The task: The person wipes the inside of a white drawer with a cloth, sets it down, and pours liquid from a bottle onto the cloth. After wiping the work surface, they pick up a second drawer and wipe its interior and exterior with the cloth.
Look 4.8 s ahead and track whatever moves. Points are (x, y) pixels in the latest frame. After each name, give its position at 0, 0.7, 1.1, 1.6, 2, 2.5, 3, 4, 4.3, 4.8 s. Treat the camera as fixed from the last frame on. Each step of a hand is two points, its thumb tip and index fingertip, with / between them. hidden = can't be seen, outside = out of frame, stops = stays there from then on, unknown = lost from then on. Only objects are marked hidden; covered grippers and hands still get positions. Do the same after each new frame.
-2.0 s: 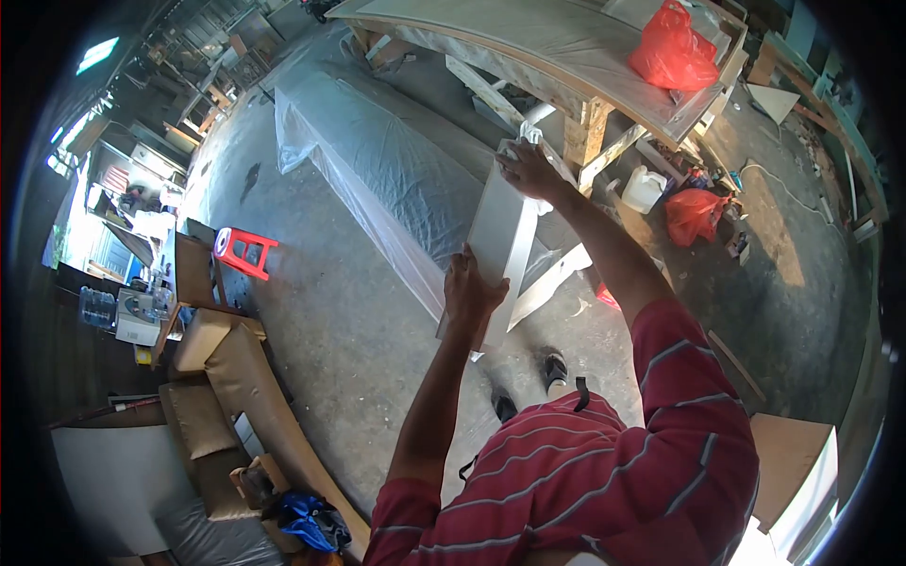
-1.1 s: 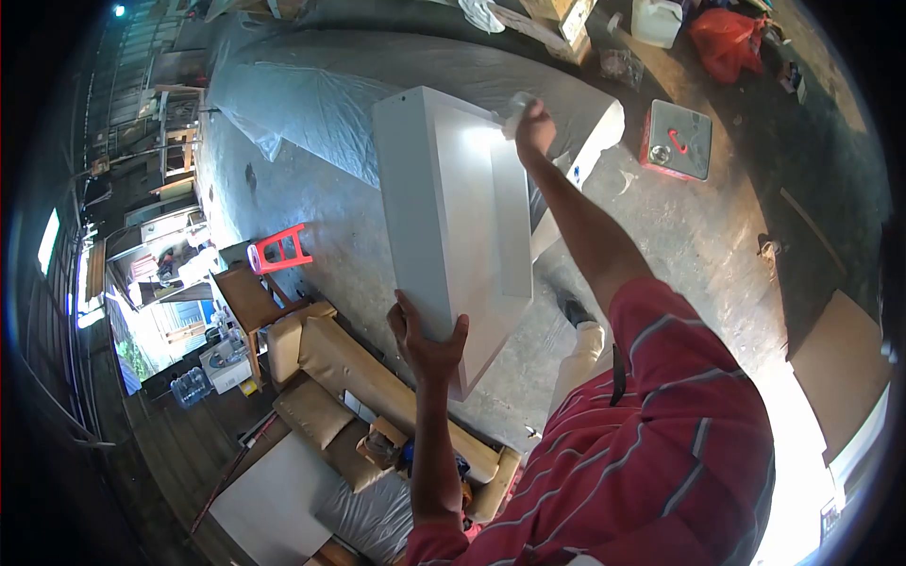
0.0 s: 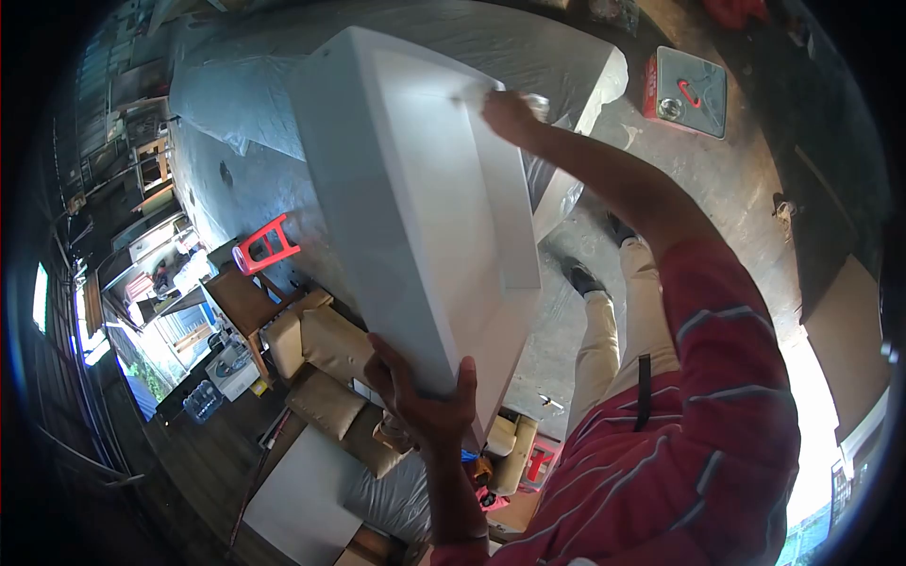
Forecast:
white drawer: (428, 226) (422, 219) (422, 212) (429, 206) (433, 211) (439, 197) (440, 201) (445, 225) (444, 232) (448, 260)
white wiping cloth: (481, 99) (474, 108) (522, 95) (470, 106) (460, 99) (445, 87) (464, 98) (486, 162) (511, 271) (581, 206)
left hand: (467, 358)/(368, 333) (469, 356)/(369, 326) (469, 354)/(366, 320) (464, 355)/(367, 310) (466, 352)/(368, 308) (482, 355)/(377, 318) (478, 350)/(371, 315) (476, 341)/(369, 315) (478, 338)/(373, 313) (471, 342)/(373, 316)
right hand: (503, 111)/(506, 107) (487, 117)/(483, 104) (519, 112)/(515, 96) (467, 95)/(470, 97) (365, 113)/(358, 78) (430, 95)/(438, 94) (466, 114)/(464, 102) (497, 182)/(501, 176) (526, 271)/(527, 267) (542, 244)/(528, 243)

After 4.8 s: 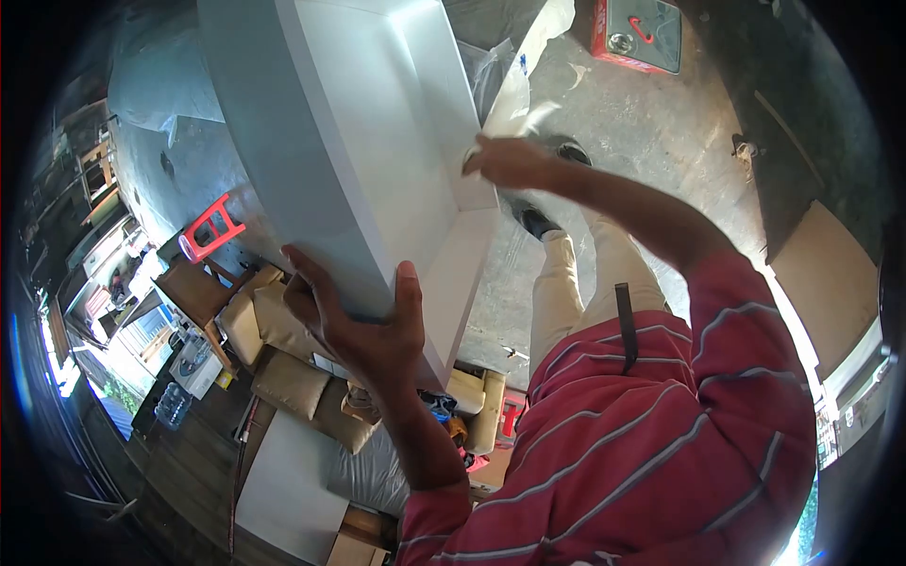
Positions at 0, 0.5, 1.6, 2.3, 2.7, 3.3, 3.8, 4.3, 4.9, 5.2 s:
white drawer: (368, 163) (361, 162) (371, 168) (360, 125) (364, 127) (354, 154) (331, 149) (328, 135) (336, 140) (332, 150)
white wiping cloth: (527, 127) (446, 189) (433, 228) (442, 147) (433, 47) (287, 66) (232, 38) (394, 23) (340, 151) (287, 241)
left hand: (405, 262)/(285, 241) (398, 271)/(283, 240) (395, 267)/(282, 234) (392, 274)/(279, 240) (392, 259)/(278, 220) (334, 252)/(247, 226) (307, 261)/(234, 228) (303, 259)/(234, 225) (296, 259)/(233, 228) (278, 260)/(237, 229)
right hand: (487, 170)/(472, 172) (463, 198)/(461, 193) (434, 205)/(425, 220) (454, 152)/(449, 141) (447, 68)/(444, 58) (276, 114)/(275, 95) (248, 39)/(250, 24) (398, 29)/(405, 30) (357, 165)/(344, 146) (306, 223)/(285, 214)

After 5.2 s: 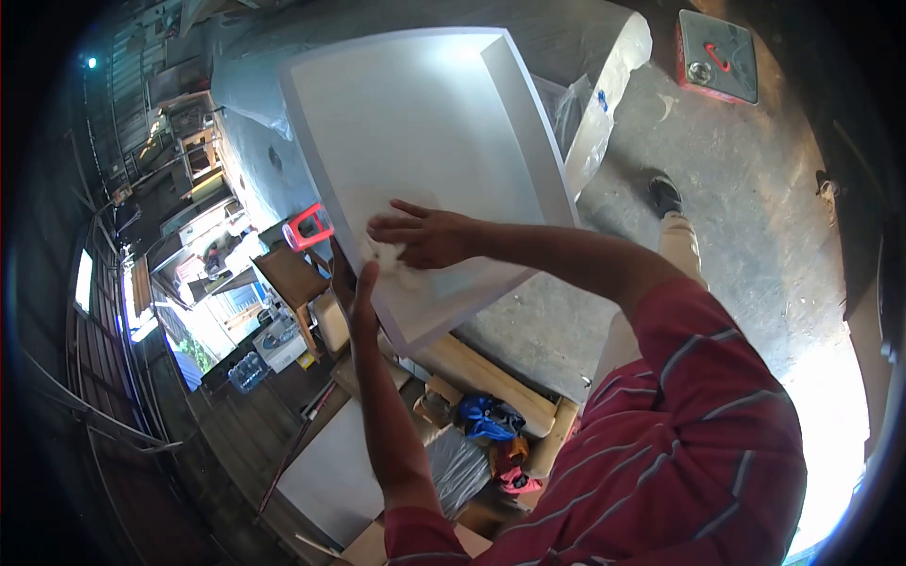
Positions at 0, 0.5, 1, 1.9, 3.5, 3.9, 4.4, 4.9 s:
white drawer: (425, 177) (424, 180) (429, 175) (471, 186) (476, 188) (471, 183) (458, 184) (454, 188)
white wiping cloth: (382, 248) (296, 57) (557, 20) (517, 85) (629, 189) (642, 174) (517, 46) (408, 72)
left hand: (372, 263)/(340, 232) (429, 304)/(360, 271) (410, 289)/(354, 258) (389, 261)/(405, 241) (406, 259)/(413, 241) (403, 257)/(409, 240) (410, 273)/(401, 249) (420, 280)/(415, 259)
right hand: (400, 236)/(383, 226) (322, 35)/(322, 39) (567, 8)/(566, 18) (523, 97)/(521, 80) (631, 205)/(624, 184) (643, 185)/(640, 164) (515, 51)/(510, 36) (424, 61)/(417, 48)

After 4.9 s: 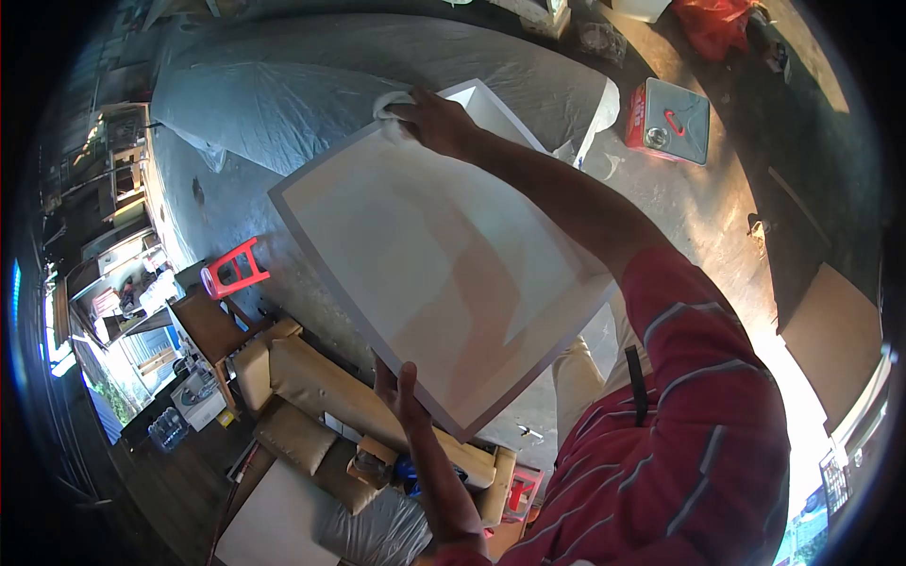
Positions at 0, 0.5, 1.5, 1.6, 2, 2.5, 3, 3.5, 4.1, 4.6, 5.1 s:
white drawer: (442, 255) (441, 255) (460, 246) (462, 246) (461, 251) (458, 240) (488, 252) (481, 261) (473, 272) (478, 261) (473, 259)
white wiping cloth: (392, 112) (341, 92) (573, 183) (610, 236) (594, 176) (517, 197) (499, 269) (519, 242) (570, 243) (505, 274) (517, 178)
left hand: (408, 361)/(390, 333) (417, 358)/(385, 330) (406, 350)/(387, 325) (405, 347)/(386, 320) (406, 332)/(359, 299) (442, 307)/(346, 267) (490, 318)/(385, 265) (485, 322)/(380, 283) stops
right hand: (413, 102)/(407, 85) (347, 105)/(347, 99) (582, 192)/(579, 173) (615, 229)/(610, 206) (604, 187)/(602, 161) (519, 216)/(510, 204) (510, 288)/(505, 283) (529, 253)/(517, 251) (540, 264)/(538, 258) (521, 284)/(515, 279) (533, 175)/(522, 166)

